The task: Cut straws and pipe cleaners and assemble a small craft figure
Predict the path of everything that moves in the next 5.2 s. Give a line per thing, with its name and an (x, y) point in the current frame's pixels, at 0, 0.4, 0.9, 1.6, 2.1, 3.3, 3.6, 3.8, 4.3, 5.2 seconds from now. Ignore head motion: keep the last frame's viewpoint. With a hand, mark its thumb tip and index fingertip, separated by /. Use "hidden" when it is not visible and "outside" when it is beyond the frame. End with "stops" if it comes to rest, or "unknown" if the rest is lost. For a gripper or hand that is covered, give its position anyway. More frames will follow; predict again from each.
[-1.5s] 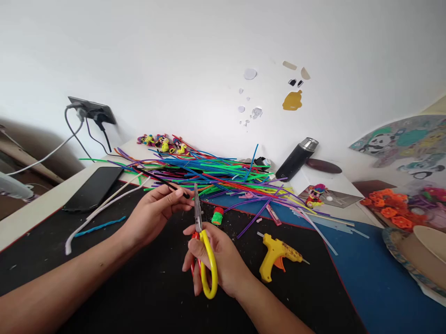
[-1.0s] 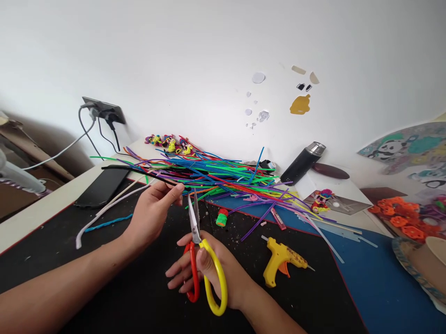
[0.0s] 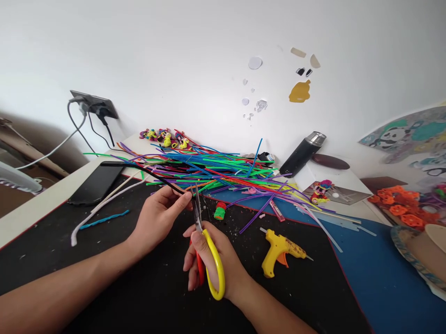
red and yellow scissors: (202, 236) (203, 234) (205, 233) (204, 237) (202, 237) (217, 222) stops
long black pipe cleaner: (148, 171) (151, 172) (152, 172) (169, 165) (174, 165) (177, 172) stops
left hand: (197, 193)/(188, 202) (198, 196)/(189, 204) (200, 197)/(191, 206) (202, 202)/(190, 210) (201, 202)/(190, 210) (188, 197)/(187, 197) (191, 198)/(198, 196) (190, 197)/(195, 196) (192, 201)/(192, 204) (191, 217)/(193, 221)
right hand: (193, 227)/(185, 239) (192, 226)/(187, 238) (190, 225)/(190, 240) (186, 236)/(189, 241) (184, 241)/(188, 243) (206, 217)/(200, 228) stops

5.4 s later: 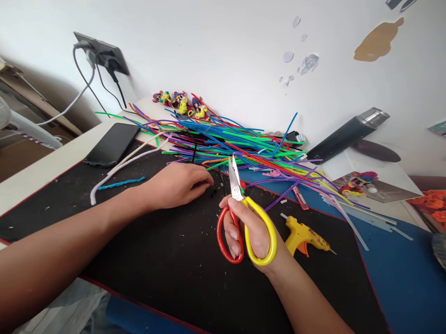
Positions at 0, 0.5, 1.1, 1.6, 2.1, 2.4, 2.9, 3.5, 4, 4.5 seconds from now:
red and yellow scissors: (240, 202) (248, 199) (242, 201) (241, 202) (241, 203) (240, 203) (236, 205) (237, 205) (233, 209) (243, 205)
left hand: (208, 185)/(210, 188) (208, 192)/(211, 197) (209, 198)/(209, 204) (212, 193)/(210, 199) (209, 198)/(212, 198) (209, 198)/(209, 201) (211, 194)/(209, 202) (210, 200)/(207, 202) (211, 193)/(206, 196) (208, 161)/(193, 176)
right hand: (230, 195)/(221, 207) (237, 188)/(229, 200) (230, 191)/(224, 204) (229, 193)/(222, 205) (228, 193)/(223, 206) (225, 194)/(222, 207) (221, 196)/(219, 209) (222, 196)/(218, 208) (217, 200)/(218, 212) (228, 194)/(222, 206)

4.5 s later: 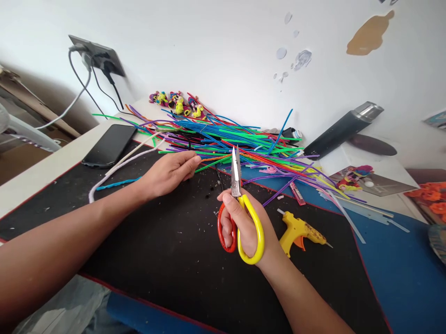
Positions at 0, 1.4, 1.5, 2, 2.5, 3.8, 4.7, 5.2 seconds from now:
red and yellow scissors: (238, 200) (238, 199) (237, 199) (235, 200) (234, 201) (234, 202) (231, 204) (221, 211)
small black pipe cleaner piece: (212, 188) (212, 188) (212, 188) (212, 188) (212, 188) hidden (206, 171) (205, 163)
left hand: (204, 159)/(189, 174) (207, 189)/(205, 195) (207, 188)/(204, 196) (202, 184)/(209, 191) (198, 214)/(196, 213) (212, 188)/(216, 191) (207, 173)/(203, 175) (208, 164)/(198, 164)
right hand: (222, 190)/(218, 202) (223, 189)/(219, 202) (222, 190)/(219, 202) (219, 190)/(218, 202) (219, 191)/(217, 203) (216, 191)/(217, 205) (213, 195)/(214, 208) (202, 209)/(205, 216)

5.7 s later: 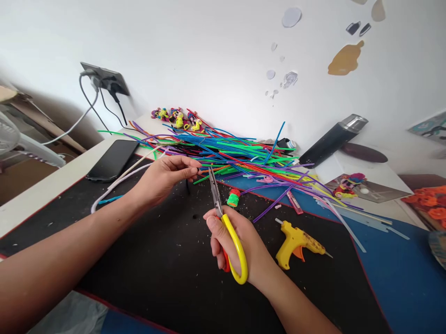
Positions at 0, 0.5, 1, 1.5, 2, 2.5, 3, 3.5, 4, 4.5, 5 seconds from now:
red and yellow scissors: (222, 218) (218, 221) (217, 222) (217, 223) (219, 221) (253, 200) (262, 199) (274, 197) (268, 198) (253, 205) (234, 211)
small black pipe cleaner piece: (201, 170) (200, 169) (199, 171) (198, 174) (203, 171) (253, 145) (286, 141) (328, 140) (311, 139) (261, 143) (226, 155)
pink lighter: (295, 202) (295, 202) (295, 202) (295, 202) (295, 202) (295, 202) (295, 202) (297, 206) (281, 162) (206, 155) (204, 168)
left hand: (204, 172)/(199, 168) (202, 172)/(197, 168) (204, 175)/(197, 167) (202, 176)/(197, 167) (193, 154)/(193, 162) (225, 190)/(225, 194) (250, 188)/(254, 188) (294, 202)/(296, 205) (293, 165)/(277, 162) (213, 162)/(205, 162) (215, 165)/(196, 179)
right hand: (203, 214)/(205, 225) (197, 219)/(205, 233) (195, 224)/(203, 235) (195, 227)/(204, 236) (198, 223)/(207, 233) (238, 191)/(234, 201) (247, 190)/(241, 201) (265, 189)/(251, 197) (254, 193)/(244, 200) (236, 195)/(230, 207) (217, 203)/(216, 216)

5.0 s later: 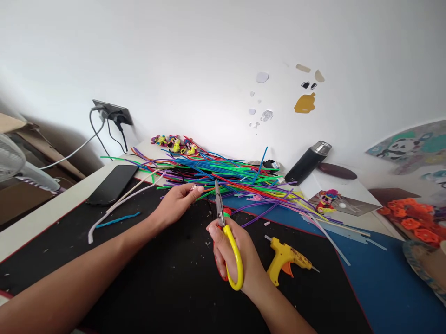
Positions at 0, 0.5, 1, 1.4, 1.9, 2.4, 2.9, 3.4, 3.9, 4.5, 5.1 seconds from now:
red and yellow scissors: (224, 227) (228, 225) (220, 230) (219, 231) (220, 230) (219, 231) (218, 232) (214, 236) stops
small black pipe cleaner piece: (215, 179) (220, 178) (210, 182) (208, 182) (209, 182) (208, 184) (206, 184) (200, 186) stops
left hand: (208, 187)/(191, 200) (215, 192)/(201, 201) (209, 190)/(195, 198) (209, 189)/(197, 198) (208, 189)/(196, 197) (209, 191)/(195, 199) (206, 186)/(195, 194) (207, 186)/(190, 193) (205, 187)/(190, 193) stops
right hand: (208, 221)/(209, 234) (213, 217)/(213, 231) (200, 224)/(208, 236) (200, 224)/(208, 236) (200, 225)/(207, 237) (199, 224)/(207, 237) (199, 226)/(205, 239) (200, 230)/(198, 243) stops

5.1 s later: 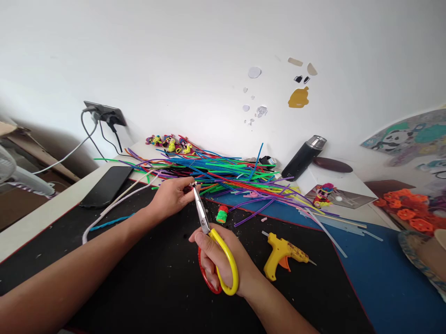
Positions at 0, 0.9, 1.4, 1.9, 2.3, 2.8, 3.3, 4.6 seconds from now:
small black pipe cleaner piece: (193, 185) (195, 185) (193, 186) (201, 180) (202, 179) (204, 180) (201, 179) (189, 186)
pink lighter: (190, 186) (189, 186) (189, 190) (187, 184) (185, 178) (191, 176) (187, 173) (181, 174)
right hand: (193, 231)/(192, 242) (188, 232)/(194, 243) (183, 237)/(193, 245) (190, 230)/(198, 240) (193, 230)/(200, 237) (195, 229)/(201, 235) (190, 229)/(199, 236) (185, 246)/(189, 239)

